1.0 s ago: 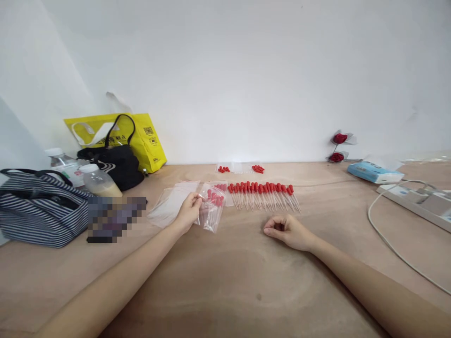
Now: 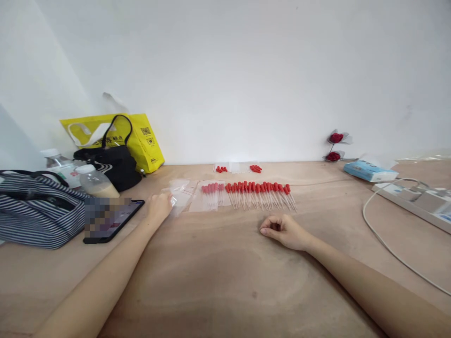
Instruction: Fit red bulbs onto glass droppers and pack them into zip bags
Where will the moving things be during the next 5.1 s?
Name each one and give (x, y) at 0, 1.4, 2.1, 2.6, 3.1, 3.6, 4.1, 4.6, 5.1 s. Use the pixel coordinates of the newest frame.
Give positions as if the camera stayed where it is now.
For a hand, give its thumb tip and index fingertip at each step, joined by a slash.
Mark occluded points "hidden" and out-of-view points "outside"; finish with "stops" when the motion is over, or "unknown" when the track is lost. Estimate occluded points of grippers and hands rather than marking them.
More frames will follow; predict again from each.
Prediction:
clear zip bag: (178, 197) (242, 236) (245, 238) (242, 237) (245, 237) (250, 236) stops
glass dropper with red bulb: hidden hidden hidden (279, 189) (269, 217) (260, 228) (250, 240) stops
glass dropper with red bulb: hidden hidden hidden hidden (289, 194) (289, 194) (289, 194) (289, 194) (296, 189)
left hand: (173, 196)/(176, 200) (235, 246)/(239, 221) (236, 248)/(241, 225) (227, 250)/(235, 226) (230, 256)/(239, 226) (239, 255)/(247, 231) (237, 256)/(246, 235) (234, 253)/(243, 239) (231, 255)/(240, 236)
right hand: (262, 232)/(263, 236) (266, 275)/(247, 253) (267, 185)/(273, 188) (280, 173)/(279, 183) (279, 204)/(281, 204) (271, 219)/(275, 220) (264, 235)/(262, 238) (290, 186)/(292, 189) (300, 176)/(300, 180)

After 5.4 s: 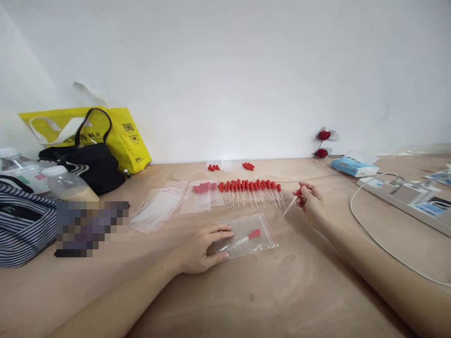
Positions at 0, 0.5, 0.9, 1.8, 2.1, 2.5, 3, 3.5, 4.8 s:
glass dropper with red bulb: (293, 201) (261, 219) (246, 234) stops
glass dropper with red bulb: hidden hidden hidden (287, 193) (293, 201) (278, 208) (247, 230) (244, 231) (244, 231)
right hand: (300, 186)/(299, 186) (274, 207)/(276, 208) (259, 230)/(257, 232) (287, 182)/(287, 187) (300, 187)/(301, 186) (289, 196)/(288, 195) (258, 222)/(262, 223) (282, 186)/(280, 190) unknown

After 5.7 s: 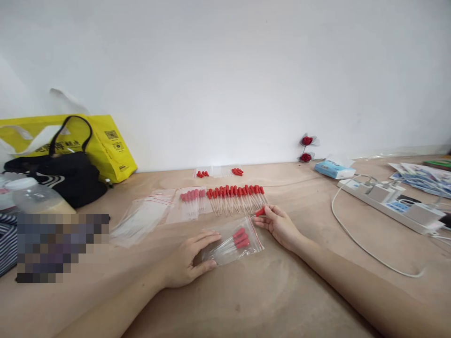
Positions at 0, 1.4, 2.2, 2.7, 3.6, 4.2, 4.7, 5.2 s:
clear zip bag: (233, 241) (233, 239) (233, 242) (233, 243) (231, 243) (228, 243) (229, 243) (221, 243)
glass dropper with red bulb: (251, 218) (232, 235) (232, 235) (232, 235) hidden hidden hidden hidden
glass dropper with red bulb: hidden (266, 195) (262, 213) (271, 210) (233, 231) hidden hidden hidden
left hand: (215, 263)/(222, 239) (214, 264)/(222, 239) (214, 263)/(223, 238) (214, 262)/(221, 237) (213, 263)/(222, 234) (215, 262)/(223, 234) (215, 262)/(223, 236) (221, 229)/(219, 219)
right hand: (263, 205)/(265, 210) (262, 188)/(263, 188) (274, 201)/(278, 205) (283, 198)/(286, 201) (242, 227)/(244, 224) (238, 221)/(237, 228) unknown

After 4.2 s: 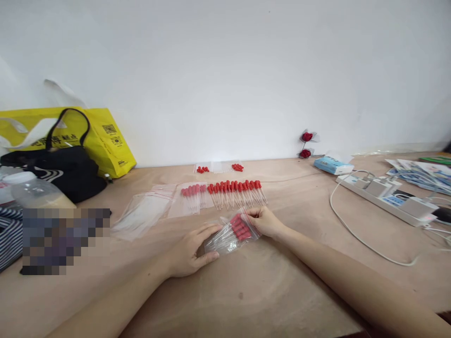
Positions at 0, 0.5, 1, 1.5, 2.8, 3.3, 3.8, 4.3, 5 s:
clear zip bag: (231, 235) (233, 234) (225, 235) (188, 210) (177, 206) stops
clear zip bag: hidden hidden hidden hidden (144, 209) (207, 233) (238, 238) stops
left hand: (217, 254)/(225, 228) (217, 254)/(224, 229) (222, 223)/(220, 213) (192, 196)/(188, 195) (141, 204)/(128, 206) (217, 215)/(212, 217) (233, 260)/(235, 231) stops

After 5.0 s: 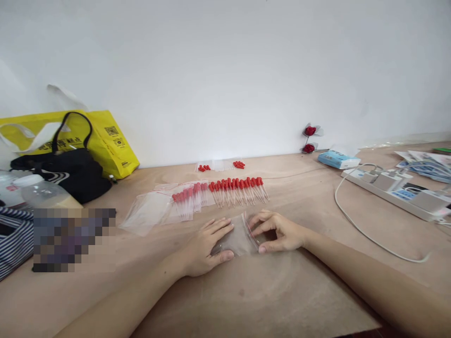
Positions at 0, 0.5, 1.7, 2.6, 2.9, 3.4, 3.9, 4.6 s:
clear zip bag: (236, 237) (228, 230) (240, 230) (242, 228) (241, 227) (241, 227) (241, 226) (237, 227)
glass dropper with red bulb: hidden hidden hidden (273, 199) (266, 202) (245, 221) (239, 231) (239, 231)
left hand: (232, 255)/(235, 227) (222, 246)/(228, 222) (228, 245)/(232, 225) (231, 242)/(233, 221) (231, 242)/(233, 219) (231, 241)/(235, 219) (225, 237)/(232, 227) (223, 244)/(232, 233)
right hand: (261, 256)/(249, 241) (265, 261)/(243, 231) unknown

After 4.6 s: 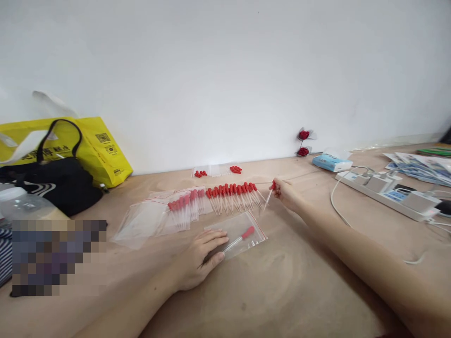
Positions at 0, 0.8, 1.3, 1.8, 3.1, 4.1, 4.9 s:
glass dropper with red bulb: (270, 195) (240, 231) (238, 237) stops
glass dropper with red bulb: hidden hidden hidden hidden (254, 194) hidden (270, 208)
left hand: (223, 255)/(232, 242) (225, 255)/(230, 231) stops
right hand: (272, 180)/(273, 187) (252, 221)/(252, 223) (261, 194)/(262, 192) unknown

